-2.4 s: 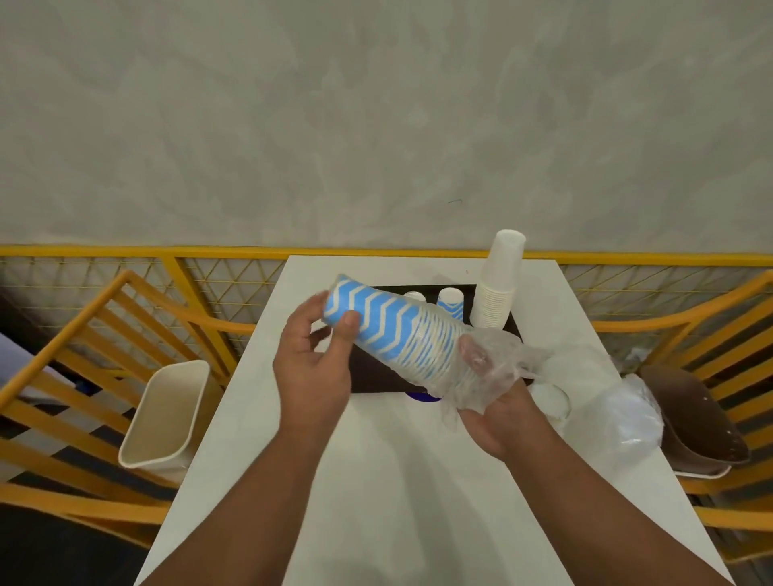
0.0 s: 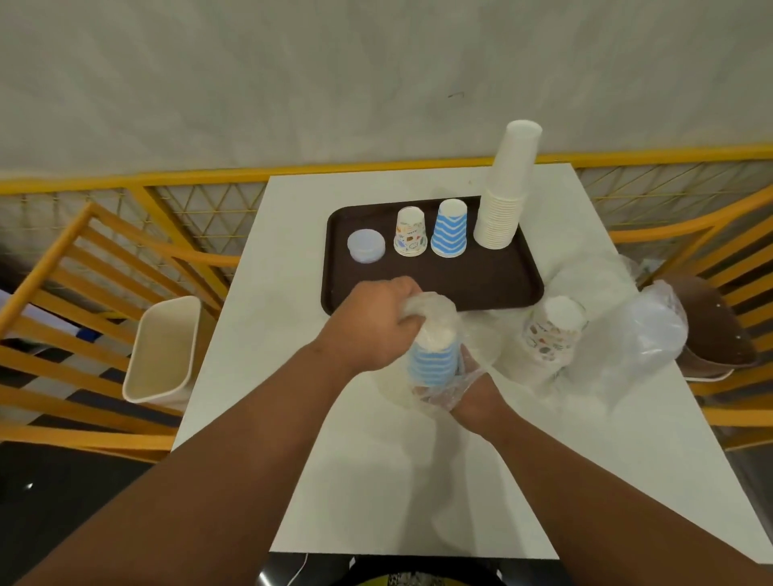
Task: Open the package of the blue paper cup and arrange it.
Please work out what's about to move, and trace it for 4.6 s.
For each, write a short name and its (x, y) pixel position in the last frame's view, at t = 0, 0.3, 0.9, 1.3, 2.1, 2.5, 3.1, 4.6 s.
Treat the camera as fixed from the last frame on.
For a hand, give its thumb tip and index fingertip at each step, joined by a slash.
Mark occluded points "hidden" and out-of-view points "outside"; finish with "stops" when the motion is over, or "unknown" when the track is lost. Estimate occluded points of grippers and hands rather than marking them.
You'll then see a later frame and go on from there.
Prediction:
clear plastic cup sleeve: (437, 344) (435, 299) (440, 218) (446, 203) (476, 181) (540, 200) (542, 312) (548, 304)
left hand: (421, 313)/(418, 294) (422, 236)/(422, 238) (463, 145)/(446, 133) outside (463, 184)/(474, 173) (556, 196)/(552, 178) (523, 305)/(535, 300) (528, 300)/(527, 299)

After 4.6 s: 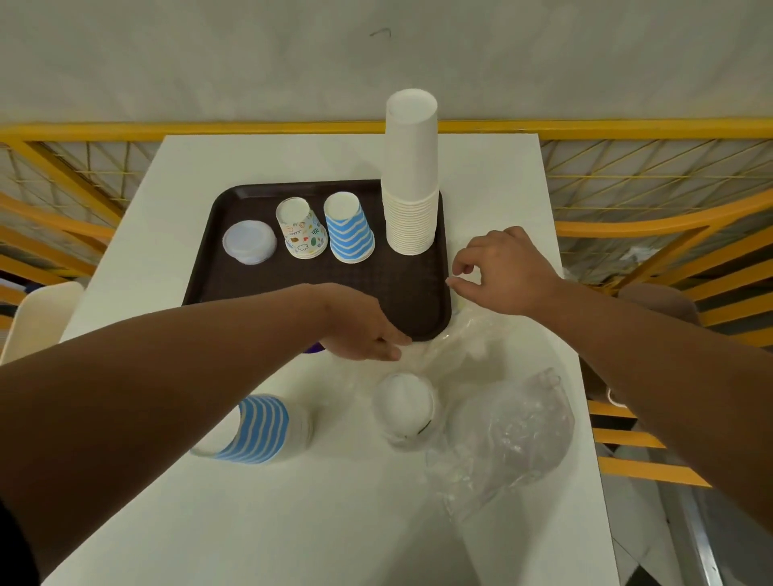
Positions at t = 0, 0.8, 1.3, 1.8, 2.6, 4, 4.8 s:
stack of blue zigzag paper cups: (254, 430) (254, 430) (258, 430) (237, 367) (323, 280) (331, 285) (299, 279)
blue zigzag paper cup: hidden hidden hidden (200, 323) (299, 164) (311, 218) hidden
blue zigzag paper cup: hidden hidden hidden hidden hidden (284, 132) (302, 192)
left hand: (402, 349)/(416, 337) (171, 507)/(232, 377) (248, 432)/(243, 367) (223, 322)/(221, 262) (320, 165)/(314, 128) (291, 117)/(274, 94) (314, 219)/(322, 190)
right hand: (446, 272)/(456, 269) (244, 333)/(241, 333) (229, 488)/(273, 423) (175, 412)/(243, 348) (281, 277)/(327, 275) (287, 283)/(340, 282) (263, 276)/(303, 270)

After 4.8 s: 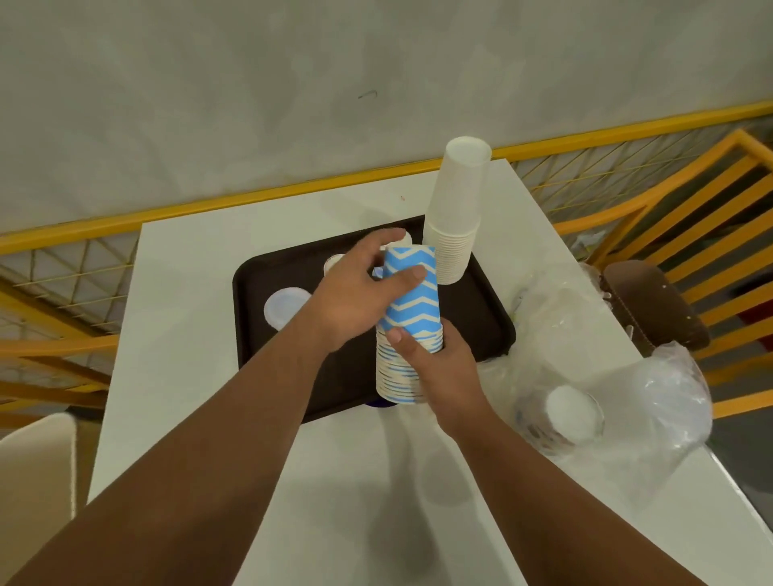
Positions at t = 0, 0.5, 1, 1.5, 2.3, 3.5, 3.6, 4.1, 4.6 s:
blue zigzag paper cup: (411, 288) (379, 220) (397, 250) (393, 244) hidden hidden hidden hidden hidden
blue zigzag paper cup: hidden hidden hidden (395, 293) (396, 217) (395, 261) (395, 261) hidden hidden
blue zigzag paper cup: hidden hidden hidden hidden hidden (390, 196) (397, 206) (398, 243) hidden
left hand: (418, 267)/(407, 239) (384, 199)/(357, 182) (404, 262)/(393, 237) (419, 274)/(386, 250) (424, 216)/(388, 188) (411, 177)/(373, 151) (420, 196)/(384, 164) (407, 218)/(383, 210) (408, 226)/(374, 218)
right hand: (389, 334)/(402, 320) (381, 345)/(412, 329) (388, 340)/(418, 326) (372, 349)/(397, 327) (390, 346)/(423, 333) (379, 355)/(409, 338) (380, 353)/(411, 337) (383, 342)/(413, 326) (376, 339)/(407, 323)

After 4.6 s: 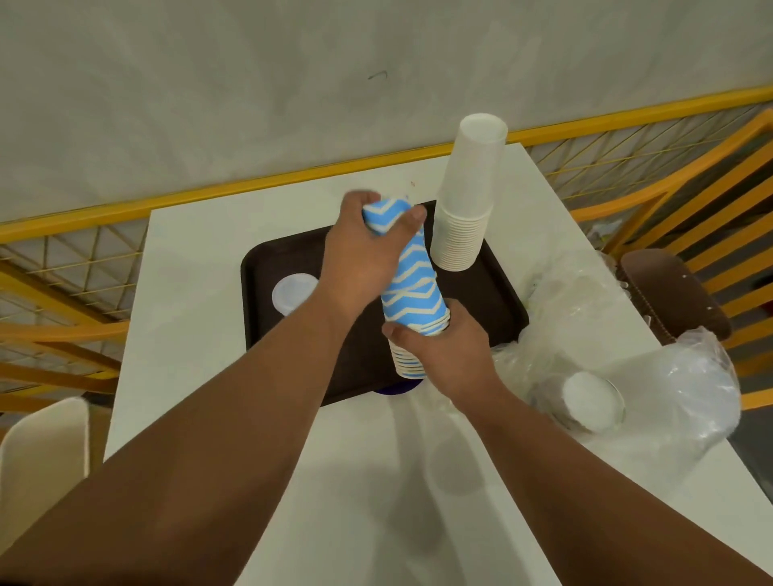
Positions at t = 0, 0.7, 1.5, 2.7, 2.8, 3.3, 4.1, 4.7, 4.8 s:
stack of blue zigzag paper cups: (414, 312) (440, 301) (434, 305) (421, 313) (423, 303) (436, 313) (429, 322) stops
blue zigzag paper cup: hidden hidden hidden (411, 248) (398, 197) (410, 228) (409, 231) hidden hidden
blue zigzag paper cup: hidden hidden hidden hidden hidden hidden (377, 268) (413, 229) (413, 235)
left hand: (419, 205)/(384, 198) (422, 192)/(396, 178) (419, 162)/(382, 138) (425, 215)/(391, 207) (410, 170)/(374, 164) (425, 228)/(407, 198) (376, 233)/(358, 235) (429, 218)/(409, 195) (423, 216)/(406, 206)
right hand: (386, 323)/(418, 308) (416, 314)/(435, 306) (404, 324)/(434, 309) (392, 328)/(423, 306) (398, 327)/(427, 309) (419, 336)/(448, 316) (414, 344)/(447, 316) (423, 350)/(452, 330) (422, 349)/(450, 328)

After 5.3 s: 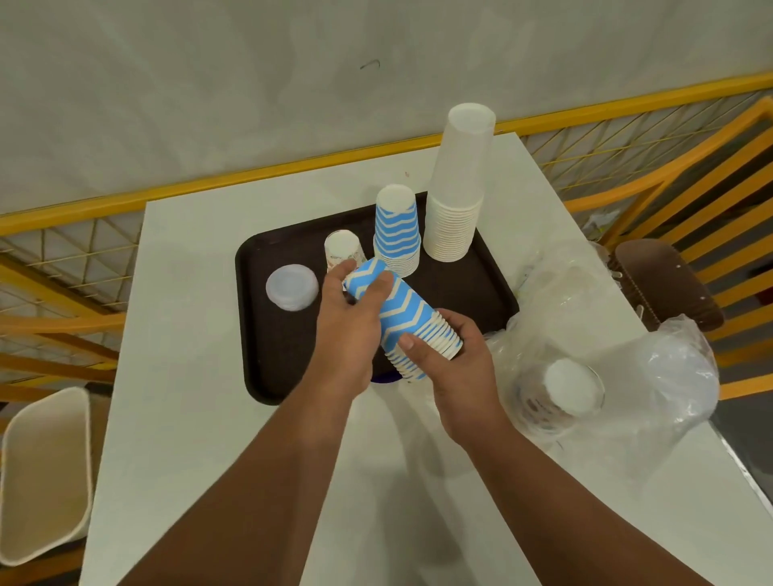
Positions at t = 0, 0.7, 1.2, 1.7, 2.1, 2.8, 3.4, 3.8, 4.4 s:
stack of blue zigzag paper cups: (408, 323) (416, 328) (418, 309) (422, 322) (418, 322) (403, 315) (407, 324) (415, 317) (413, 331)
blue zigzag paper cup: (386, 300) (402, 176) (398, 217) (398, 217) hidden hidden hidden hidden hidden
blue zigzag paper cup: hidden hidden hidden (388, 273) (401, 176) (396, 216) hidden hidden hidden
blue zigzag paper cup: hidden hidden hidden hidden hidden (385, 297) (398, 165) (401, 213) (398, 214)
left hand: (386, 274)/(359, 262) (418, 174)/(392, 148) (379, 217)/(361, 217) (388, 242)/(369, 236) (413, 175)/(390, 148) (389, 272)/(373, 261) (421, 162)/(384, 134) (397, 184)/(381, 176) (377, 272)/(360, 272)
right hand: (401, 343)/(428, 316) (415, 349)/(441, 327) (416, 324)/(437, 312) (410, 331)/(442, 318) (418, 341)/(444, 324) (405, 332)/(423, 310) (414, 342)/(436, 319) (422, 336)/(443, 316) (395, 353)/(435, 326)

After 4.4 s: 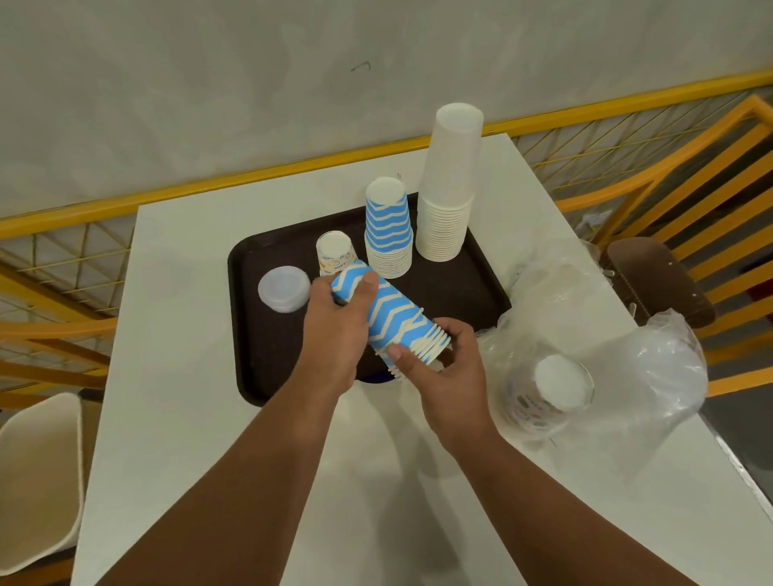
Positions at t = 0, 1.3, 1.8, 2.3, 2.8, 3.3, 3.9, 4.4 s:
stack of blue zigzag paper cups: (405, 330) (395, 319) (404, 318) (411, 319) (401, 311) (411, 291) (410, 288) (408, 308)
blue zigzag paper cup: (377, 304) (387, 218) (387, 218) hidden hidden hidden hidden hidden
blue zigzag paper cup: hidden (378, 305) (361, 173) (391, 214) (387, 210) hidden hidden hidden
blue zigzag paper cup: hidden hidden hidden hidden (389, 300) (381, 152) (387, 205) (387, 205)
left hand: (367, 272)/(351, 272) (375, 276)/(360, 268) (383, 161)/(343, 142) (405, 194)/(385, 179) (383, 274)/(366, 266) (400, 150)/(365, 122) (365, 195)/(348, 194) (372, 252)/(352, 248)
right hand: (386, 352)/(426, 325) (399, 340)/(420, 310) (411, 339)/(436, 313) (419, 341)/(443, 313) (402, 335)/(427, 308) (415, 315)/(442, 292) (421, 312)/(442, 288) (399, 323)/(431, 291)

